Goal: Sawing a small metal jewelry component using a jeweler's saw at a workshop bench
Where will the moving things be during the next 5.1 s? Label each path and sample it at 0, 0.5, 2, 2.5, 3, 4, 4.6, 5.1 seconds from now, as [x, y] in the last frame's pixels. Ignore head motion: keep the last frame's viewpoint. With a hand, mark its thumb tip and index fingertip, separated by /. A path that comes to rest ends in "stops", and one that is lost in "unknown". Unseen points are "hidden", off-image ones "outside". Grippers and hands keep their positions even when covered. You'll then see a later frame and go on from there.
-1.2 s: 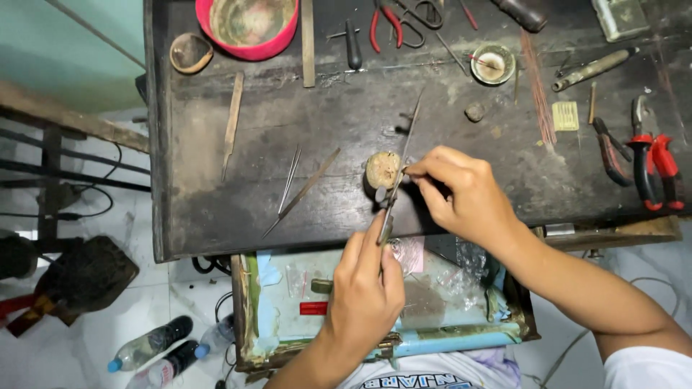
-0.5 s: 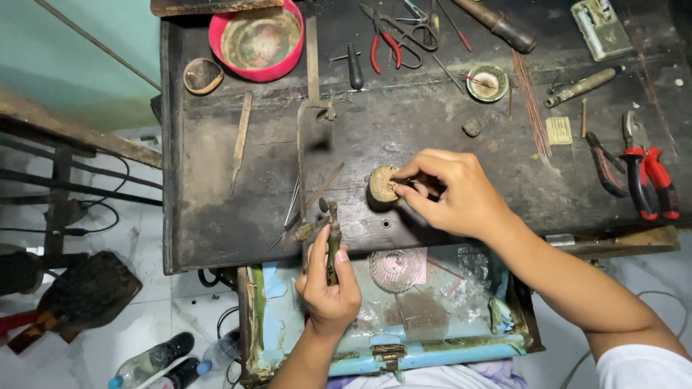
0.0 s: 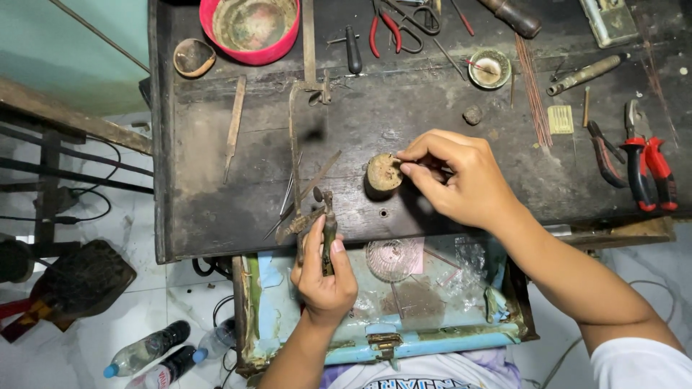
jeweler's saw: [295, 176] [293, 173] [400, 193] [402, 190] [385, 183] [404, 173] [398, 188] [393, 200]
small metal jewelry piece: [397, 161] [397, 182] [403, 159] [404, 158] [404, 168] stops
left hand: [335, 244]/[322, 219] [333, 240]/[323, 217] [383, 273]/[379, 232] [383, 270]/[377, 229] [375, 273]/[368, 237] [384, 247]/[382, 211] [384, 272]/[379, 231] [378, 280]/[376, 241]
right hand: [406, 164]/[406, 164] [402, 185]/[402, 186] [413, 158]/[415, 162] [413, 158]/[417, 166] [411, 164]/[412, 165] [417, 175]/[410, 176] stops

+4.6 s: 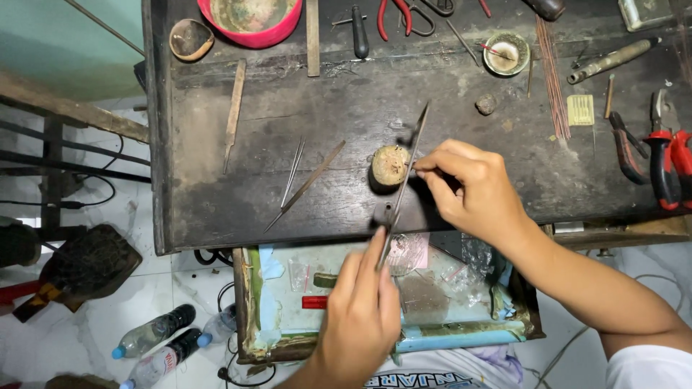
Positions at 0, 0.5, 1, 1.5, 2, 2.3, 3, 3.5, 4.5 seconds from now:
jeweler's saw: [403, 185] [398, 198] [399, 183] [408, 161] [410, 159] [407, 164] [398, 193] [407, 161] [399, 187]
left hand: [386, 272]/[382, 230] [380, 281]/[378, 240] [386, 258]/[387, 218] [392, 236]/[390, 198] [393, 238]/[390, 199] [388, 241]/[388, 202] [379, 276]/[381, 233] [392, 239]/[389, 201] [382, 269]/[380, 231]

